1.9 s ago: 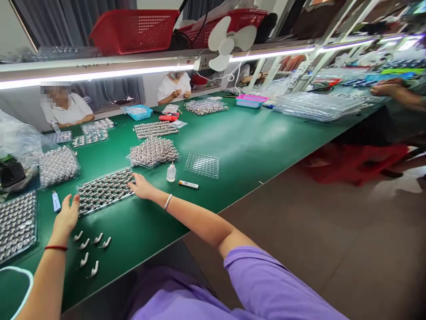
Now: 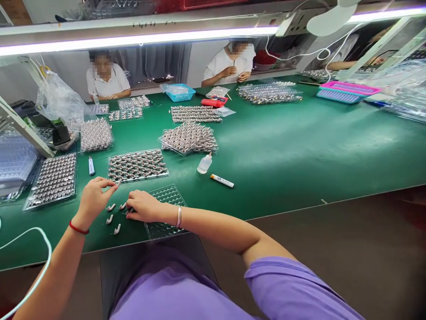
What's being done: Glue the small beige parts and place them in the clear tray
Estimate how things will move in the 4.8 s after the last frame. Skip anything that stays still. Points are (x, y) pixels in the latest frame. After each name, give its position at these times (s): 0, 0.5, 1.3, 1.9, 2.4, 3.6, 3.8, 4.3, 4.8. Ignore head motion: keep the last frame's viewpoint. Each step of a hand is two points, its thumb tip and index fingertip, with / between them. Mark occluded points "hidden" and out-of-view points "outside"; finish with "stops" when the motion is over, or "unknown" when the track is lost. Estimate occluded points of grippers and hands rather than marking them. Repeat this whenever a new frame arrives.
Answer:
small beige part: (118, 184) (157, 187) (159, 183) hidden hidden hidden (158, 194) stops
small beige part: (111, 207) (111, 207) (113, 205) (114, 204) (121, 199) hidden hidden (157, 185) (152, 188)
small beige part: (123, 206) hidden hidden (123, 204) hidden (175, 203) stops
left hand: (118, 184)/(117, 187) (156, 185)/(154, 188) (160, 182)/(159, 182) (113, 204)/(111, 205) (120, 202)/(119, 205) (163, 183)/(161, 188) (162, 182)/(161, 186) (153, 184)/(150, 187) (145, 187)/(142, 189)
right hand: (127, 219)/(129, 212) (173, 184)/(174, 182) (173, 188)/(173, 186) (132, 202)/(129, 197) (152, 200)/(150, 202) (168, 188)/(168, 186) (172, 187)/(171, 186) stops

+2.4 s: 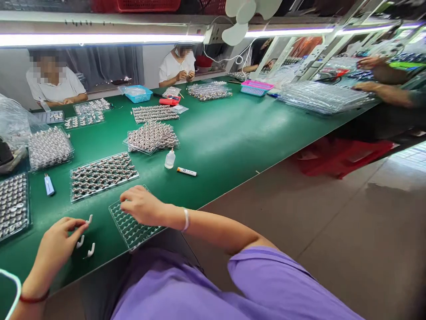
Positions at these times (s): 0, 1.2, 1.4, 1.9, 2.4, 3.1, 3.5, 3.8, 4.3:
small beige part: (89, 220) hidden hidden (128, 194) (123, 200) stops
small beige part: (81, 241) hidden hidden hidden hidden (81, 244) (75, 238) (82, 220) (113, 208)
left hand: (89, 223)/(89, 227) (134, 190)/(134, 195) (134, 190)/(133, 194) (125, 193)/(123, 197) (117, 199)/(114, 202) (80, 247)/(75, 250) (76, 242)/(74, 245) (82, 226)/(80, 229) (111, 211)/(111, 213)
right hand: (125, 211)/(124, 214) (141, 194)/(141, 192) (144, 192)/(143, 192) (141, 190)/(138, 189) (142, 191)/(140, 191) (90, 258)/(89, 257) (84, 259)/(88, 258) (84, 257)/(89, 258) (105, 247)/(109, 249)

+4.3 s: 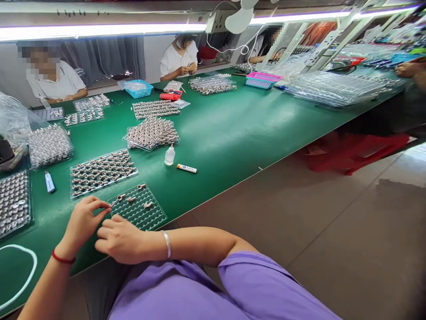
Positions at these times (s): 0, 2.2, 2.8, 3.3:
clear tray full of beige parts: (103, 172) (136, 120) (147, 119) (151, 122)
right hand: (103, 243)/(107, 245) (159, 106)/(159, 108) (168, 113)/(169, 115) (181, 115)/(182, 114)

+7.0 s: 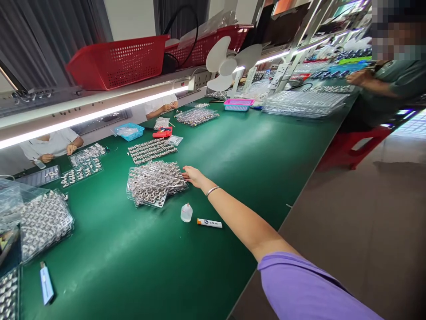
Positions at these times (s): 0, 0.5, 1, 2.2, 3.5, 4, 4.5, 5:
stack of filled trays: (156, 182) (136, 189) (118, 197) (104, 195) (97, 197) stops
white and orange glue tube: (210, 223) (210, 223) (210, 223) (210, 223) (210, 223) (210, 203) (193, 204) (119, 262)
small translucent squeeze bottle: (186, 212) (186, 212) (186, 212) (186, 212) (186, 212) (186, 212) (183, 212) (114, 288)
right hand: (180, 167)/(180, 168) (160, 173)/(159, 174) (145, 178)/(143, 180) (153, 185)/(152, 182) (211, 243)/(209, 232) (202, 207)/(203, 204) (181, 213)/(182, 204) (107, 289)/(108, 268)

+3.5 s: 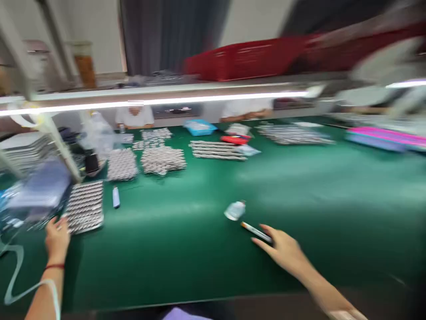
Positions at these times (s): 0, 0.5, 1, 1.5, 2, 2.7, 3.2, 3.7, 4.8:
white and orange glue tube: (257, 233) (272, 209) (255, 196) (175, 197) (167, 191) stops
small translucent squeeze bottle: (235, 211) (235, 211) (238, 198) (161, 213) (153, 206) stops
right hand: (253, 239)/(255, 231) (261, 207)/(262, 206) (240, 195)/(241, 192) (168, 202)/(164, 197) (168, 184)/(162, 193) (168, 185)/(169, 201) stops

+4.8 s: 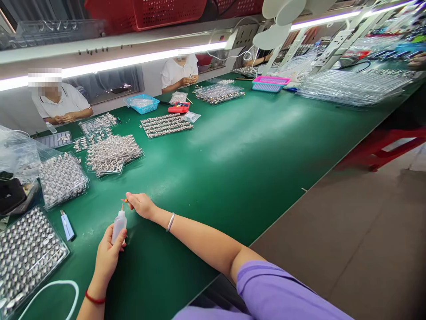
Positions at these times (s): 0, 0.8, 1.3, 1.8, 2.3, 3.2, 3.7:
white and orange glue tube: (128, 203) (140, 183) (134, 184) (127, 181) stops
small translucent squeeze bottle: (120, 228) (116, 230) (115, 230) (114, 229) (116, 229) (107, 236) (93, 196)
left hand: (125, 229)/(123, 226) (124, 229)/(122, 227) (123, 230)/(122, 228) (123, 230)/(119, 226) (125, 232)/(117, 224) (115, 224)/(105, 222) (99, 187)/(92, 187)
right hand: (125, 192)/(131, 210) (145, 186)/(138, 181) (141, 190)/(135, 187) (137, 192)/(134, 193) (140, 191)/(132, 188) (127, 185)/(127, 181) (125, 187)/(126, 182)

